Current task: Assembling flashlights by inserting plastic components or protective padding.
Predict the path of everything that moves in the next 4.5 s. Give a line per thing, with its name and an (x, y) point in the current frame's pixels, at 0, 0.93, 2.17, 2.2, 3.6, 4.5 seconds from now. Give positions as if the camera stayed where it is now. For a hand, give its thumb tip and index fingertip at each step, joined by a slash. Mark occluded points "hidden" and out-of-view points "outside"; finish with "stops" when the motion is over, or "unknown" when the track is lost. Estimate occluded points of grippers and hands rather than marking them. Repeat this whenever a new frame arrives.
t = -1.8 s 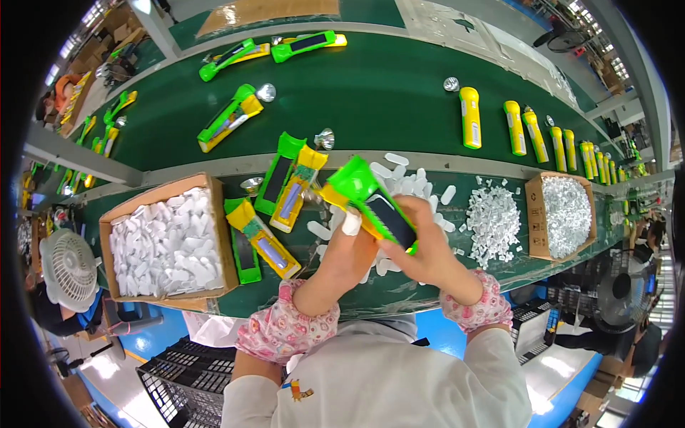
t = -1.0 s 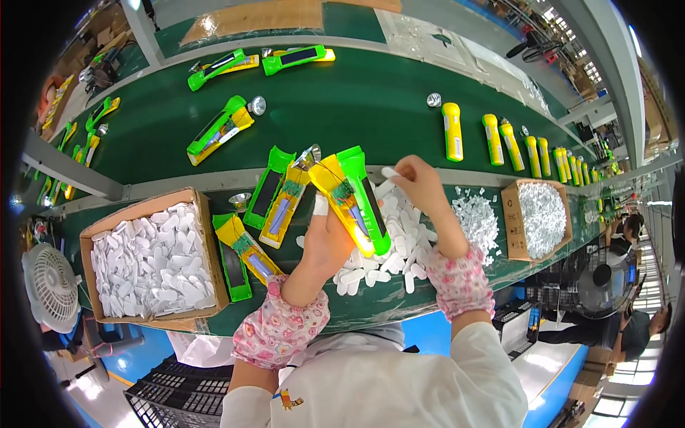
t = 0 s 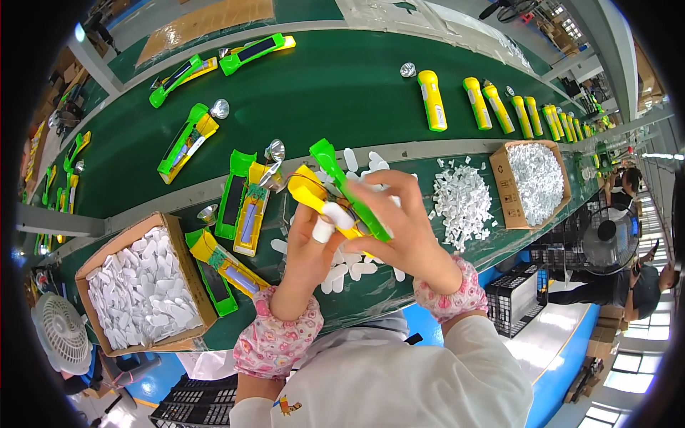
yellow and green flashlight: (337, 201) (328, 205) (358, 215) (358, 216) (385, 78) (420, 90)
yellow and green flashlight: (243, 201) (243, 201) (243, 201) (243, 201) (243, 201) (269, 190)
left hand: (327, 217)/(325, 184) (308, 204)/(326, 189) (346, 219)/(352, 201) (353, 224)/(351, 201) (265, 215)/(223, 187) (260, 222)/(237, 189)
right hand: (351, 244)/(356, 185) (359, 237)/(353, 201) (389, 209)/(389, 201) (375, 222)/(374, 214) (384, 90)/(398, 81) (362, 181)/(359, 171)

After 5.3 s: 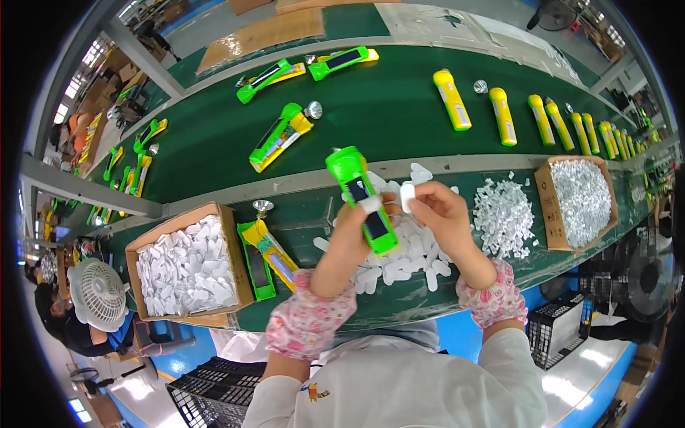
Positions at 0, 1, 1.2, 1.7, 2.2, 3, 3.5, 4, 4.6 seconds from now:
yellow and green flashlight: (363, 200) (367, 215) (366, 209) (353, 207) (339, 213) (339, 207) (364, 204) (340, 206) (390, 218)
white oval plastic piece: (408, 197) (382, 224) (377, 220) hidden hidden hidden hidden hidden hidden
left hand: (375, 200)/(380, 196) (344, 205)/(385, 187) (347, 206)/(381, 186) (342, 201)/(350, 178) (341, 203)/(351, 190) (350, 203)/(345, 186) (325, 201)/(351, 176) (322, 187)/(353, 192) (391, 220)/(388, 195)
right hand: (411, 205)/(408, 196) (390, 227)/(385, 211) (384, 233)/(382, 213) (390, 226)/(394, 191) (384, 225)/(379, 204) (373, 237)/(367, 200) (375, 249)/(383, 222) (496, 184)/(489, 177) (406, 218)/(405, 209)

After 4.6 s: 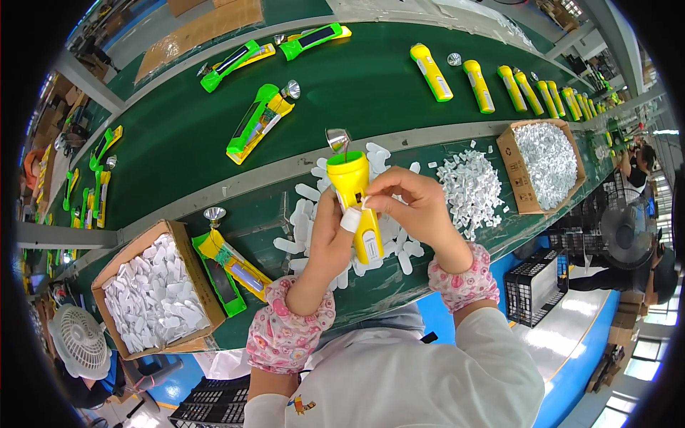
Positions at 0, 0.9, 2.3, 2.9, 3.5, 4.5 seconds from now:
yellow and green flashlight: (356, 209) (337, 204) (411, 87) stops
yellow and green flashlight: (259, 122) (259, 122) (349, 192) (348, 202) (361, 216) (313, 199)
white oval plastic piece: hidden hidden (369, 183) (347, 215) (365, 211) hidden
left hand: (356, 209)/(349, 182) (328, 196)/(339, 177) (331, 179)/(358, 171) (321, 184)/(354, 164) (354, 197)/(367, 166) (309, 196)/(318, 174)
right hand: (372, 204)/(370, 194) (347, 240)/(348, 172) (378, 192)/(368, 166) (366, 210)/(352, 201) (364, 212)/(328, 165) (355, 222)/(345, 185)

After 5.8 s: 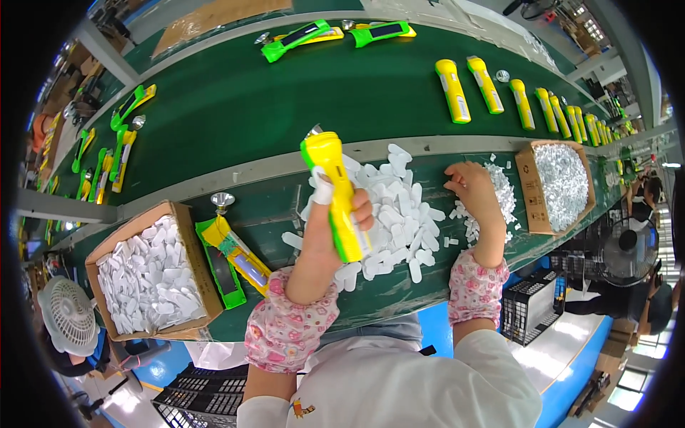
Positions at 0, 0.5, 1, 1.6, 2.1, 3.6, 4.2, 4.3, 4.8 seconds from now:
yellow and green flashlight: (337, 197) (393, 209) (418, 207) (417, 214) (397, 194) (340, 98) stops
yellow and green flashlight: (382, 32) (382, 32) (382, 32) (382, 32) (382, 32) (328, 174) (350, 186) stops
white oval plastic piece: hidden hidden hidden hidden hidden hidden (389, 164) (390, 165) (418, 180)
left hand: (316, 177)/(354, 184) (379, 209)/(377, 187) (383, 222)/(380, 189) (386, 229)/(379, 197) (362, 166)/(368, 158) (303, 181)/(331, 164) (348, 194)/(358, 166) (344, 194)/(356, 167) (342, 193)/(362, 171)
right hand: (451, 183)/(451, 175) (405, 216)/(402, 198) (405, 213)/(405, 205) (397, 222)/(404, 208) (407, 119)/(412, 88) (400, 166)/(407, 147) (388, 173)/(397, 160) (387, 177)/(396, 163) (414, 181)/(412, 176)

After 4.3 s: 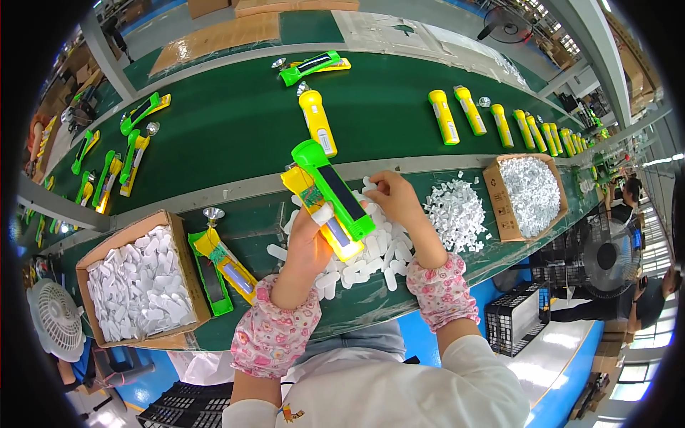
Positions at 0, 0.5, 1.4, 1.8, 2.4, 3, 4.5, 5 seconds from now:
yellow and green flashlight: (329, 199) (330, 199) (342, 206) (350, 204) (334, 197) (311, 205) (316, 210) (315, 211)
white oval plastic piece: (369, 186) (393, 197) (353, 227) (367, 223) (333, 216) hidden hidden hidden
left hand: (326, 207)/(338, 185) (325, 205)/(342, 188) (336, 218)/(348, 189) (354, 226)/(348, 193) (321, 210)/(327, 182) (301, 204)/(302, 185) (309, 208)/(310, 186) (294, 197)/(298, 177)
right hand: (367, 197)/(374, 184) (390, 198)/(388, 194) (368, 227)/(365, 216) (372, 229)/(376, 205) (352, 220)/(364, 178) (352, 218)/(341, 196) (343, 235)/(338, 200) (352, 230)/(341, 200)

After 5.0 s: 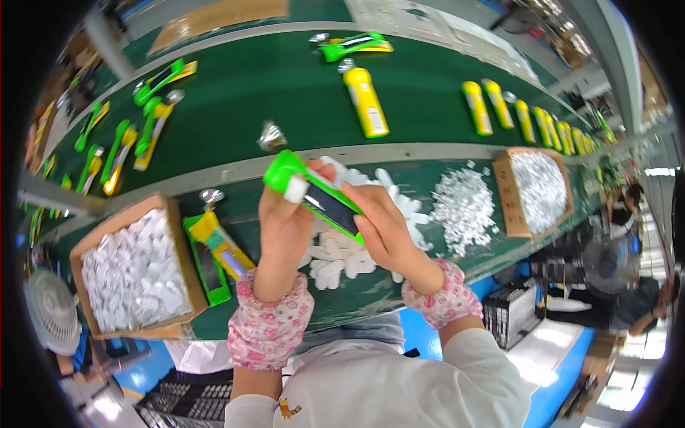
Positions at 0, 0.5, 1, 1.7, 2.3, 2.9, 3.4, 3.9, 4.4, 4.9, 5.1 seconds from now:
yellow and green flashlight: (319, 199) (295, 196) (344, 201) (355, 206) (324, 109) (316, 101) stops
yellow and green flashlight: (355, 46) (355, 46) (355, 46) (355, 46) (355, 46) (367, 52) (318, 186) (310, 202) (323, 228) (293, 227) (302, 215)
white oval plastic piece: hidden hidden hidden hidden hidden hidden hidden (402, 190) (374, 201) (365, 205) (350, 205)
left hand: (295, 183)/(300, 161) (271, 171)/(303, 179) (329, 187)/(350, 179) (358, 216)/(347, 181) (322, 95)/(321, 97) (322, 97)/(332, 98) (310, 171)/(323, 155) (306, 180)/(330, 174) (330, 191)/(366, 178) (327, 201)/(339, 165) (339, 208)/(339, 164)
right hand: (357, 219)/(346, 187) (445, 179)/(441, 173) (410, 179)/(409, 173) (366, 205)/(380, 171) (403, 54)/(397, 28) (391, 92)/(388, 62) (380, 198)/(383, 165) (412, 201)/(416, 194) (389, 199)/(385, 191) (370, 216)/(370, 201) (356, 217)/(352, 194)

